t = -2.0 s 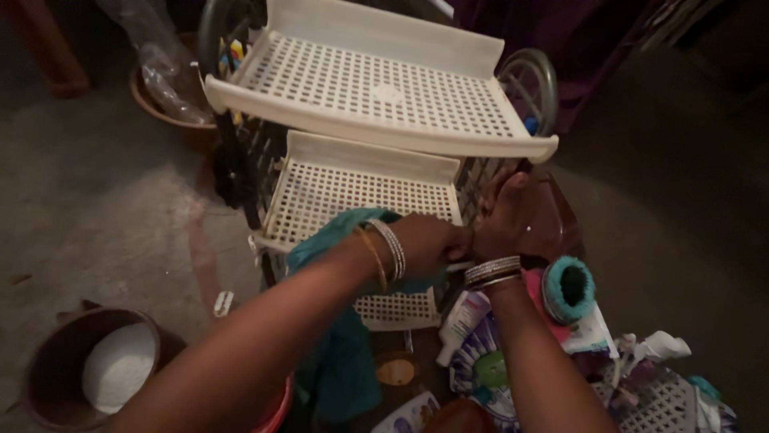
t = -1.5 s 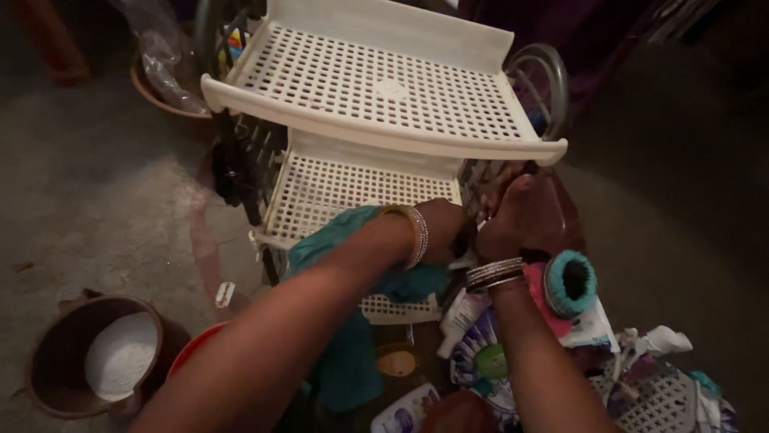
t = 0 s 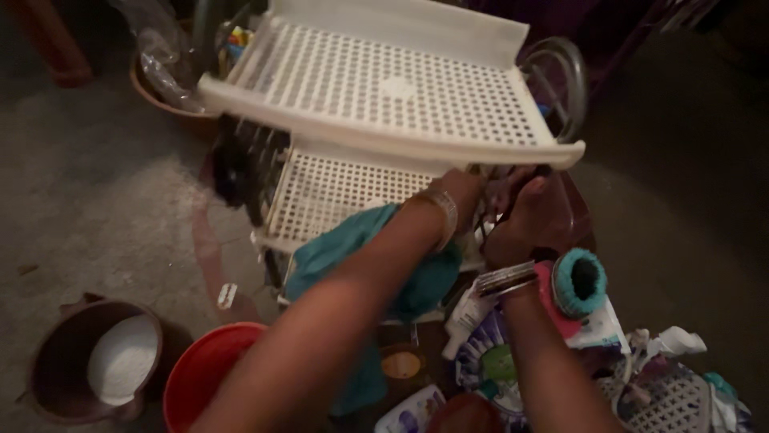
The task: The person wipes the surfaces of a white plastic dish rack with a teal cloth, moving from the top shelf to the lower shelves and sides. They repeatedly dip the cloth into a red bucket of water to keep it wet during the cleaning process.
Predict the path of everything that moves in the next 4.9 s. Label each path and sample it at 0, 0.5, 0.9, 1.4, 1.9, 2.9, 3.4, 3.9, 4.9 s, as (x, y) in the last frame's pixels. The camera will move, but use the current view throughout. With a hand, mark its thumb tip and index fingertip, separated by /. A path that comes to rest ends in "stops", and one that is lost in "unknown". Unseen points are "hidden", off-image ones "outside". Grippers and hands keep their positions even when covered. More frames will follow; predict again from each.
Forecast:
teal cloth: (339, 250) (341, 246) (340, 234) (341, 235) (338, 240) (342, 236) (377, 261) (382, 274) (344, 281)
white plastic tiered rack: (381, 156) (382, 155) (381, 143) (380, 147) (370, 149) (374, 143) (380, 137) (369, 133) (370, 156)
left hand: (467, 217)/(478, 199) (461, 168)/(472, 148) (460, 158)/(469, 143) (460, 178)/(471, 154) (459, 163)/(468, 143) (463, 153)/(464, 141) (348, 155)/(348, 146) (389, 160)/(391, 157) (322, 165)/(306, 154)
right hand: (542, 178)/(510, 169) (545, 183)/(506, 187) (539, 172)/(503, 181) (541, 175)/(505, 181) (531, 176)/(497, 174) (531, 166)/(499, 175) (535, 164)/(501, 165) (520, 165)/(495, 173) (514, 178)/(492, 182)

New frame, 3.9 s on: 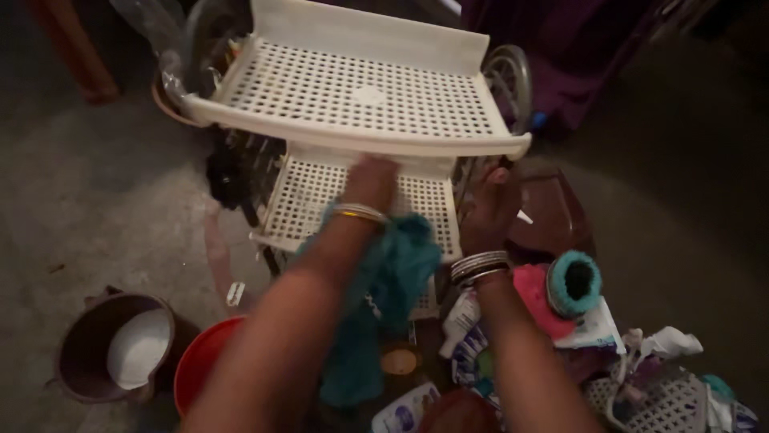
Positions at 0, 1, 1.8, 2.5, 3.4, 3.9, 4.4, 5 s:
teal cloth: (382, 283) (345, 290) (358, 285) (318, 261) (357, 284) (333, 251) (350, 274) (353, 256)
white plastic tiered rack: (363, 152) (363, 173) (356, 173) (362, 176) (359, 176) (360, 166) (367, 163) (368, 157)
left hand: (387, 174)/(390, 172) (324, 181)/(310, 171) (362, 191)/(360, 193) (407, 200)/(407, 196) (351, 184)/(344, 179) (449, 193)/(443, 161) (343, 172)/(342, 142) (334, 152)/(327, 145)
right hand: (502, 178)/(481, 186) (494, 191)/(478, 195) (483, 189)/(478, 183) (495, 192)/(474, 199) (493, 192)/(479, 191) (497, 188)/(485, 168) (502, 183)/(481, 195) (500, 181)/(481, 190)

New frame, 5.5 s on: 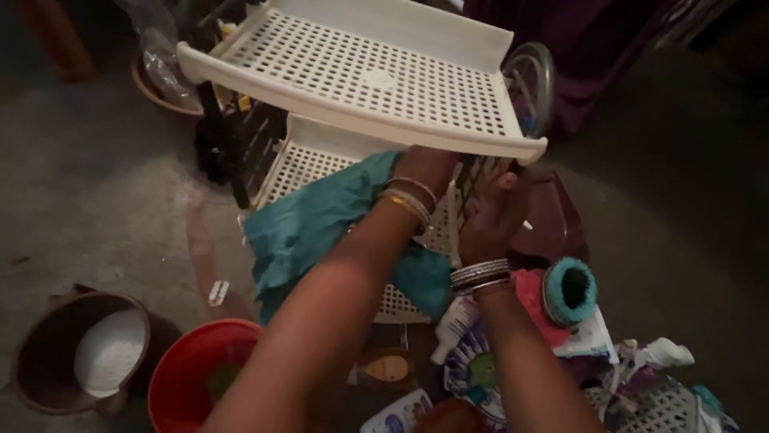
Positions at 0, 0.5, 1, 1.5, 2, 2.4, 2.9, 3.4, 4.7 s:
teal cloth: (327, 223) (317, 230) (317, 236) (322, 233) (332, 233) (320, 236) (270, 239) (259, 225) (341, 290)
white plastic tiered rack: (367, 147) (369, 152) (357, 159) (372, 153) (387, 144) (369, 159) (365, 170) (370, 170) (378, 171)
left hand: (452, 159)/(454, 153) (434, 181)/(444, 170) (445, 168)/(451, 151) (454, 183)/(465, 169) (462, 166)/(462, 159) (450, 223)/(453, 221) (380, 187)/(376, 169) (352, 185)/(352, 168) (343, 204)/(346, 190)
right hand: (509, 176)/(491, 180) (507, 182)/(492, 167) (506, 191)/(490, 182) (518, 184)/(494, 167) (534, 181)/(504, 189) (505, 182)/(488, 182) (498, 214)/(484, 201) (493, 212)/(486, 197) (521, 235)/(534, 213)

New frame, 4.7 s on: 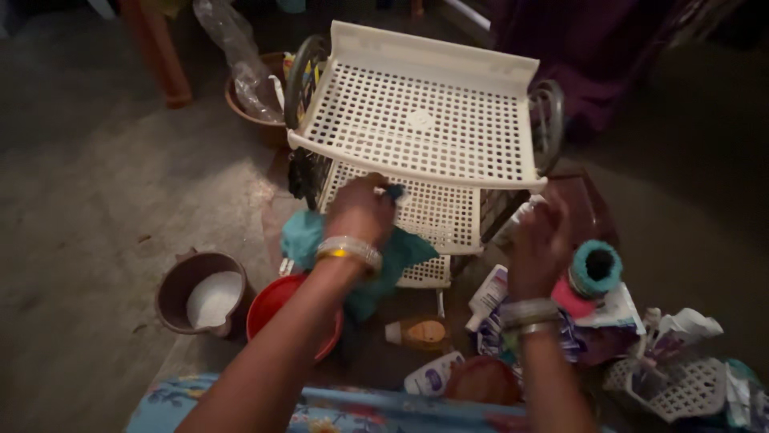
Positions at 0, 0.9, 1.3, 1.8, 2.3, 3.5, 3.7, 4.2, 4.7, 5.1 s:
teal cloth: (382, 265) (338, 255) (336, 247) (335, 242) (341, 251) (350, 252) (345, 252) (371, 281) (353, 265) (370, 275)
white plastic tiered rack: (411, 168) (405, 171) (403, 168) (404, 170) (406, 172) (404, 168) (404, 165) (390, 169) (406, 168) (405, 164)
left hand: (383, 195)/(385, 185) (418, 233)/(418, 227) (414, 199)/(415, 194) (417, 202)/(416, 200) (421, 209)/(427, 202) (430, 208)/(429, 205) (429, 233)/(424, 228) (404, 224)/(405, 224) (447, 230)/(445, 228) (378, 206)/(378, 191)
right hand: (530, 217)/(542, 200) (428, 263)/(440, 243) (424, 264)/(435, 242) (424, 266)/(434, 242) (427, 263)/(438, 245) (429, 261)/(440, 242) (429, 262)/(439, 242) (429, 265)/(441, 237) (434, 247)/(444, 230) (426, 257)/(447, 227)

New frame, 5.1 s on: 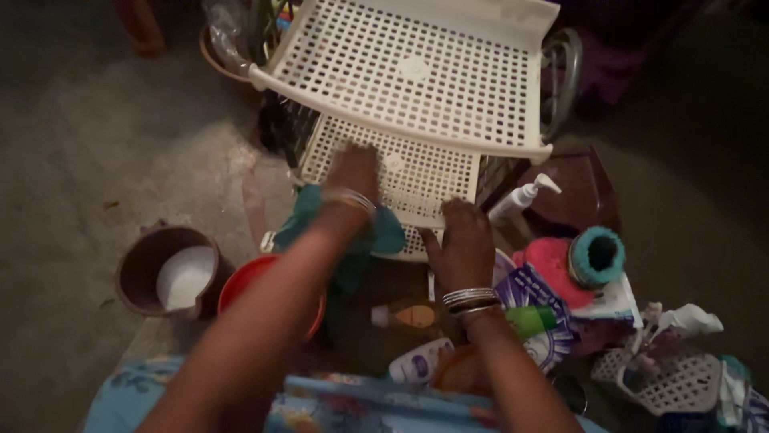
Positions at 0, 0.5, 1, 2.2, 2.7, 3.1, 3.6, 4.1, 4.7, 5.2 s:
teal cloth: (358, 247) (376, 237) (342, 241) (339, 258) (377, 257) (329, 235) (340, 239) (338, 248) (329, 252) (386, 270)
white plastic tiered rack: (402, 124) (401, 124) (400, 124) (403, 125) (401, 115) (389, 116) (402, 121) (404, 130) stops
left hand: (370, 172)/(370, 155) (360, 130)/(359, 122) (436, 223)/(431, 215) (335, 203)/(330, 203) (386, 213)/(383, 213) (419, 220)/(415, 220) (454, 239)/(460, 223) (465, 261)/(466, 237) (403, 256)/(403, 221) (382, 247)/(393, 237)
right hand: (420, 231)/(445, 199) (421, 231)/(447, 199) (437, 222)/(444, 200) (417, 227)/(461, 196) (412, 224)/(477, 170) (422, 230)/(470, 172) (467, 240)/(475, 213) (456, 251)/(488, 213) (455, 254)/(492, 205) (459, 253)/(493, 201)

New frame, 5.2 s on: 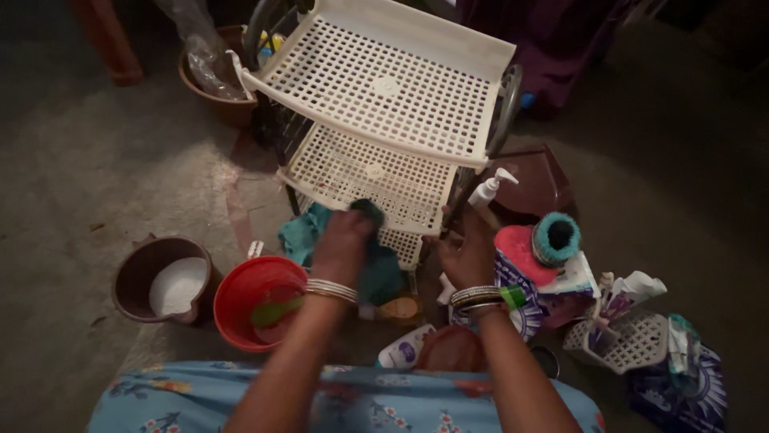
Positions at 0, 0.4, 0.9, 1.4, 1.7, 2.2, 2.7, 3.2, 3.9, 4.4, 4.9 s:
teal cloth: (367, 259) (329, 255) (321, 253) (346, 261) (327, 255) (334, 252) (353, 258) (346, 255) (345, 252) (325, 241) (317, 239)
left hand: (362, 238)/(371, 229) (428, 257)/(433, 251) (401, 243)/(404, 236) (327, 214)/(337, 208) (421, 242)/(420, 236) (298, 197)/(308, 193) (345, 224)/(356, 216) (322, 210)/(334, 200) (331, 215)/(340, 202) (284, 194)/(293, 189) (277, 191)/(288, 184)
right hand: (429, 239)/(455, 192) (434, 229)/(447, 201) (427, 233)/(447, 200) (427, 235)/(453, 193) (431, 230)/(449, 197) (427, 232)/(458, 194) (428, 236)/(462, 188) (433, 229)/(464, 191) (377, 230)/(377, 209) (387, 227)/(380, 211) (380, 224)/(379, 209)

